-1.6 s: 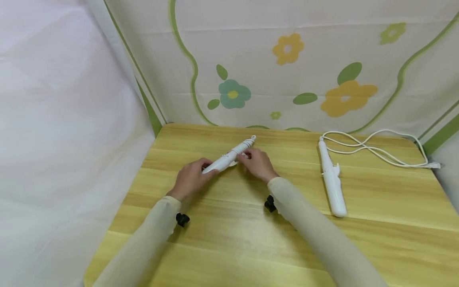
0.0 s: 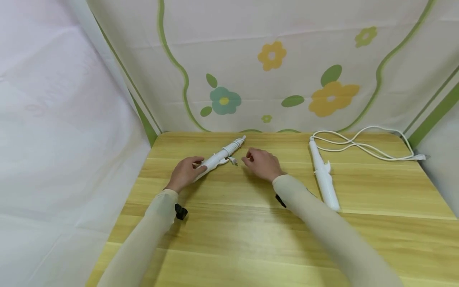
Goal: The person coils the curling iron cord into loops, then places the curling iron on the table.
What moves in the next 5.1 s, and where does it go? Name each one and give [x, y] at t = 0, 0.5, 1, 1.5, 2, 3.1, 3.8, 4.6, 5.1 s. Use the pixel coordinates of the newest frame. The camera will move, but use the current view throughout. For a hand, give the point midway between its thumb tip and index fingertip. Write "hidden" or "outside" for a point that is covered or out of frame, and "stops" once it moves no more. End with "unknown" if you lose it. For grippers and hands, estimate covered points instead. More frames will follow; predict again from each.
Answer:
white curling iron with long cord: [323, 174] [323, 174] [323, 174] [323, 174] [323, 174] [323, 174] [323, 174] [318, 170] [298, 166]
left hand: [205, 163] [215, 159] [244, 162] [279, 169] [302, 173] [322, 179] [326, 179] [317, 182] [288, 171]
right hand: [245, 160] [273, 154] [295, 145] [312, 143] [327, 143] [343, 143] [340, 142] [333, 142] [324, 146]

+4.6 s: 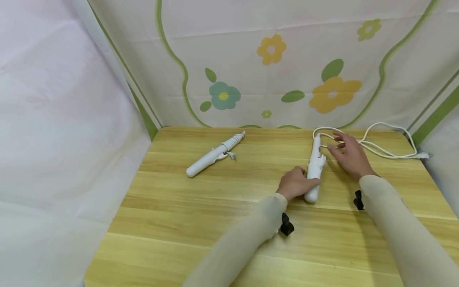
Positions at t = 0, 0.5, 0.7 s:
white curling iron with long cord: [315, 167] [295, 163] [286, 163]
left hand: [315, 180] [285, 168] [277, 165]
right hand: [333, 139] [324, 143] [319, 147]

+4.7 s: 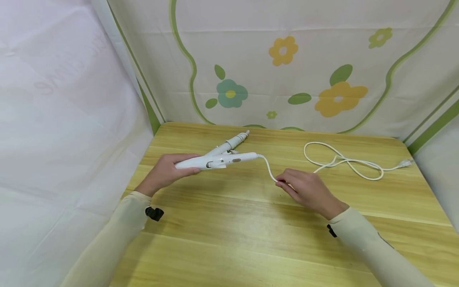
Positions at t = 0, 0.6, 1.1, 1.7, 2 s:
white curling iron with long cord: [214, 162] [228, 174] [227, 182] [231, 178] [236, 170]
left hand: [198, 164] [212, 175] [211, 182] [214, 179] [217, 174]
right hand: [277, 184] [274, 179] [273, 174] [273, 178] [275, 178]

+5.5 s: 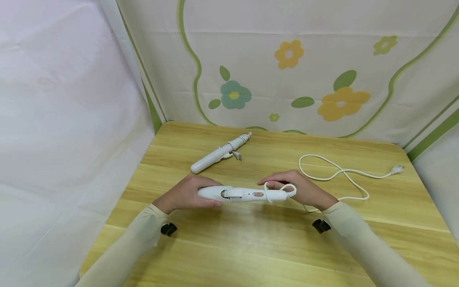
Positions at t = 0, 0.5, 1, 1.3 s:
white curling iron with long cord: [237, 194] [239, 189] [232, 173] [232, 170]
left hand: [222, 200] [222, 191] [216, 180] [216, 179]

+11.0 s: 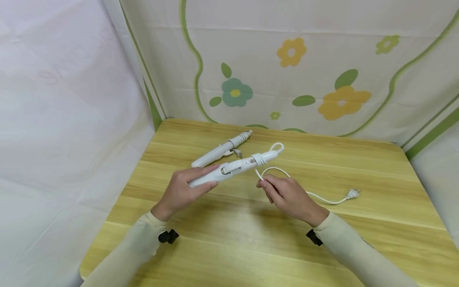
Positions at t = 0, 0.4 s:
white curling iron with long cord: [233, 168] [224, 161]
left hand: [215, 177] [208, 171]

